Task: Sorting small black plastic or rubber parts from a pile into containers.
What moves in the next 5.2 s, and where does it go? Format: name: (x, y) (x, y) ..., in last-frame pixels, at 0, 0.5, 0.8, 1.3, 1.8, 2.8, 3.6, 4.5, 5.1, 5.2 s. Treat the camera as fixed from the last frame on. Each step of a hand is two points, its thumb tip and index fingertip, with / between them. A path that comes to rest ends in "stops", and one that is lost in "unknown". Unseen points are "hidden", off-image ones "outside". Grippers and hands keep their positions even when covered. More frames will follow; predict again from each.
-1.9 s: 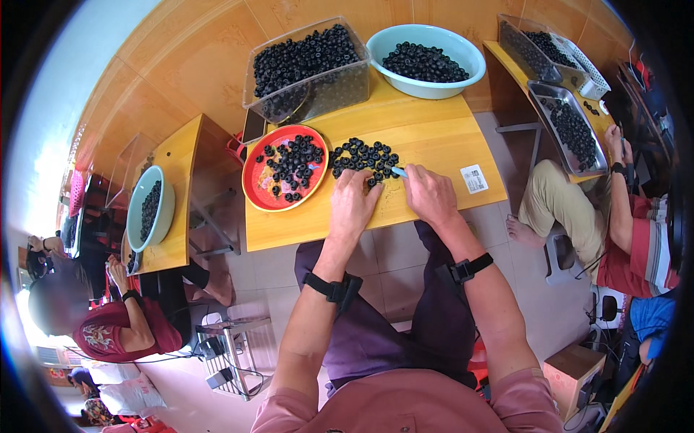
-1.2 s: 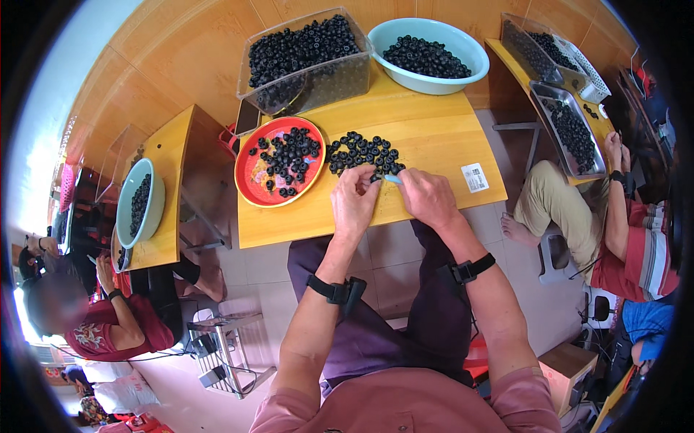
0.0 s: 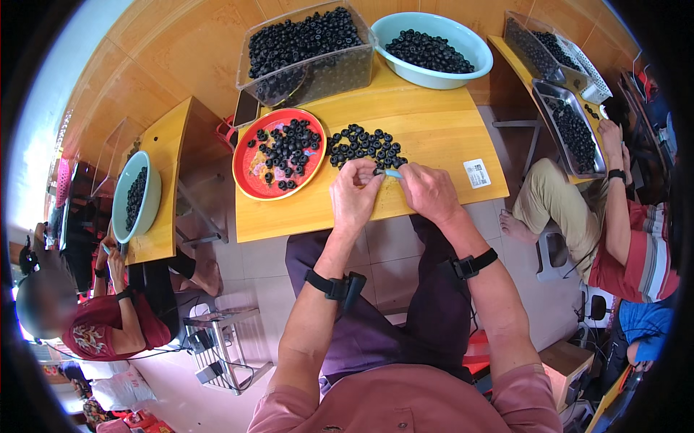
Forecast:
small black round part: hidden hidden hidden hidden hidden hidden (344, 165) (361, 172) (375, 169) (375, 170)
left hand: (381, 176)/(371, 166) (379, 175)/(371, 165) (379, 176)/(371, 166) (375, 174)/(370, 164) (377, 176)/(373, 161) (379, 177)/(371, 165) (344, 172)/(340, 163) (368, 176)/(362, 167) (377, 175)/(370, 163) (378, 175)/(371, 163)

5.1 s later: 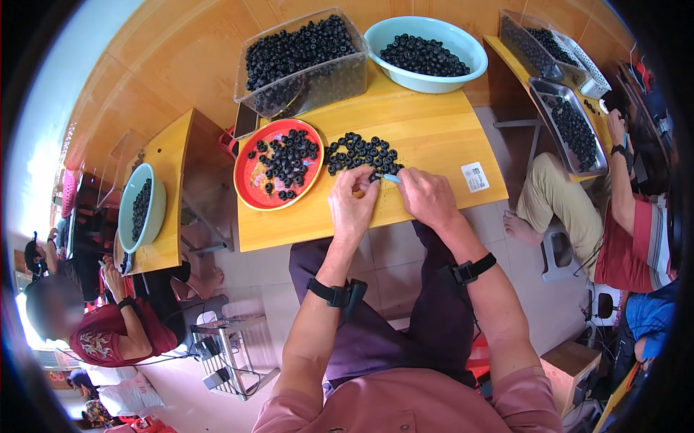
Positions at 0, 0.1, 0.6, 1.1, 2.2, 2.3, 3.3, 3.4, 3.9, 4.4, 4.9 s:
small light-blue trimming knife: (391, 178) (391, 179) (391, 179) (393, 174) (401, 164) (398, 166) (405, 165) stops
left hand: (376, 183)/(369, 171) (377, 183)/(370, 170) (379, 183)/(371, 170) (378, 184)/(368, 170) (375, 172)/(375, 165) (369, 171)/(371, 166) (363, 173)/(364, 168) (325, 165)/(323, 158) (376, 178)/(375, 168) (374, 181)/(377, 172) (373, 184)/(371, 175)
right hand: (403, 180)/(408, 183) (402, 180)/(408, 184) (401, 180)/(407, 184) (404, 178)/(410, 180) (406, 168)/(414, 168) stops

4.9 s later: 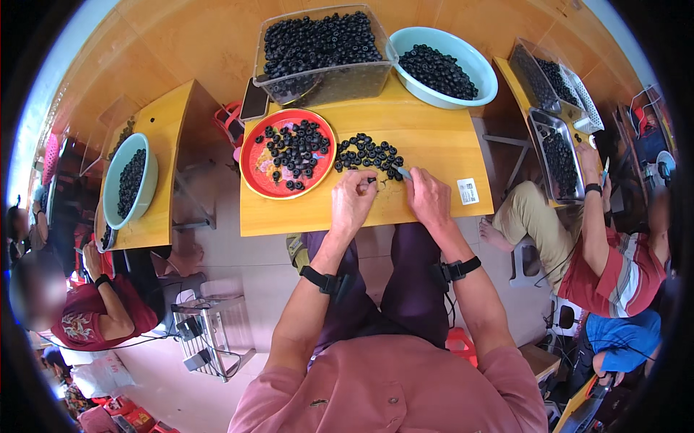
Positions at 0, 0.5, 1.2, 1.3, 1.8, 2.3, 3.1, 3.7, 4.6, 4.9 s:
small light-blue trimming knife: (403, 172) (399, 177) (385, 187) (384, 187) (387, 181) (398, 175) (399, 172) (384, 185) (384, 183) (386, 179)
left hand: (374, 183)/(372, 175) (377, 185)/(374, 174) (375, 188)/(372, 172) (375, 188)/(372, 172) (371, 186)/(363, 171) (343, 172)/(342, 165) (380, 186)/(381, 176) (372, 185)/(366, 173) stops
right hand: (406, 178)/(412, 178) (400, 181)/(405, 178) (394, 190)/(397, 189) (394, 190)/(397, 189) (397, 185)/(400, 187) (401, 181)/(406, 182) (403, 177)/(407, 176) (392, 188)/(397, 187) stops

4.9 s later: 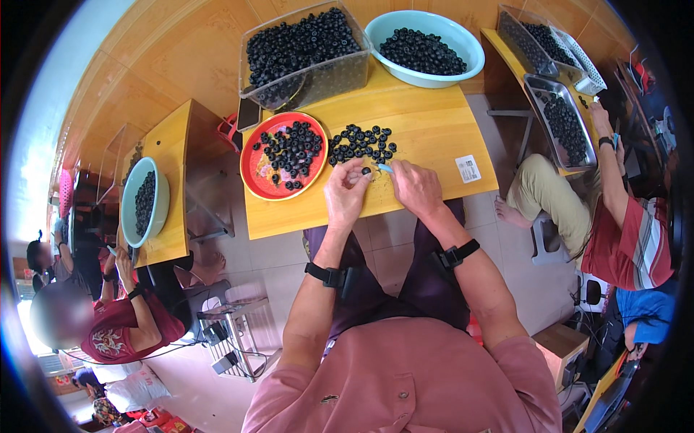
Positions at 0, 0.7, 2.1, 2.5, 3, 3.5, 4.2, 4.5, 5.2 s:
small black round part: hidden hidden (373, 167) (373, 166) (371, 166) (311, 148) hidden hidden hidden
left hand: (370, 174)/(361, 163) (359, 162)/(358, 152) (376, 172)/(368, 158) (377, 172)/(369, 159) (375, 171)/(366, 158) (314, 152)/(310, 144) (360, 175)/(362, 164) (366, 169)/(362, 161) (375, 173)/(367, 163)

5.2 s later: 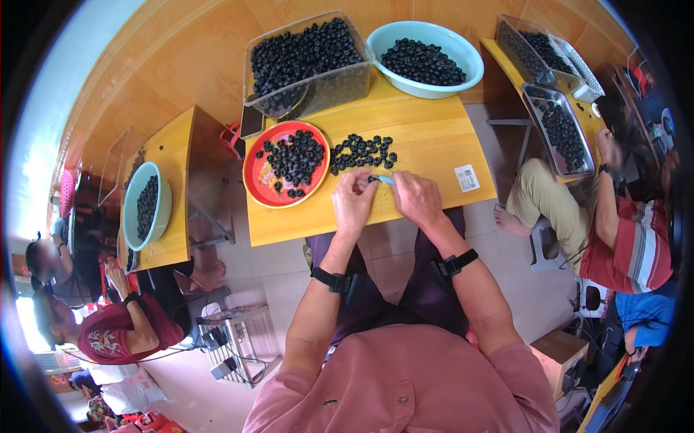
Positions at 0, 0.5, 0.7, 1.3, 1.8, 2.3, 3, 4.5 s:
left hand: (375, 182)/(368, 172) (376, 183)/(368, 171) (376, 183)/(368, 171) (375, 182)/(366, 171) (305, 163)/(305, 148) (361, 167)/(359, 158) (365, 176)/(363, 164) (377, 181)/(367, 168)

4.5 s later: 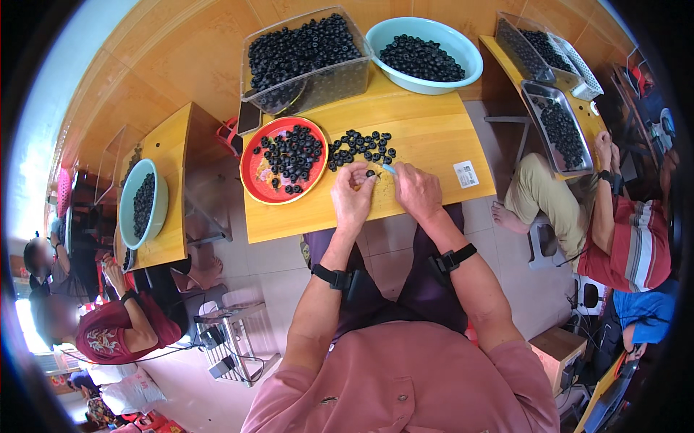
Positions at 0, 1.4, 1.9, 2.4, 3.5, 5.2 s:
small black round part: hidden (359, 170) (368, 172) hidden (314, 156) hidden

